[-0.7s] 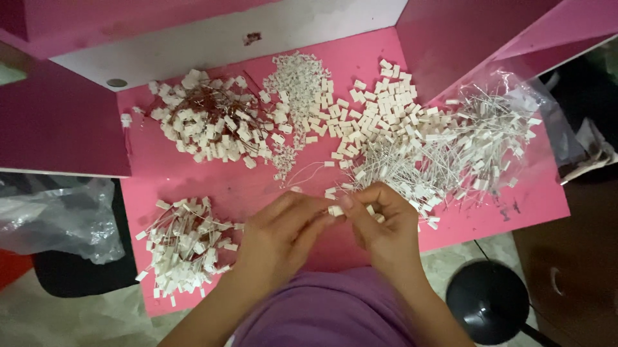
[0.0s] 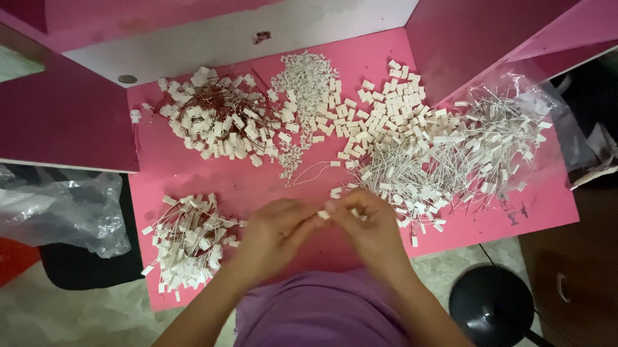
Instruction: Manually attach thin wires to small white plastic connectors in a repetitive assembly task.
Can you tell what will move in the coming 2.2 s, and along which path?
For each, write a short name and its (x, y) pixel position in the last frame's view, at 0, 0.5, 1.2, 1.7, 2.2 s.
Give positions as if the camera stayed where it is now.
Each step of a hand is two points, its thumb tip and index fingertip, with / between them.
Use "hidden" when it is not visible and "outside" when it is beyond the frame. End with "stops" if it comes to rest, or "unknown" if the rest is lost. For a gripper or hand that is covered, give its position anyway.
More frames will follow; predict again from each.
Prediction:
white connector assembly with thin reddish wires: (323, 215) (237, 257) stops
white connector with two thin white wires: (321, 168) (321, 168) (336, 197) (344, 212) (333, 206)
left hand: (311, 225)/(313, 208) (237, 205)/(238, 188) (329, 192)/(340, 175) (294, 172)/(294, 162) (261, 147)/(261, 145)
right hand: (336, 203)/(336, 209) (374, 182)/(369, 194) (361, 180)/(348, 197) (358, 218)/(357, 231) (346, 191)/(343, 196)

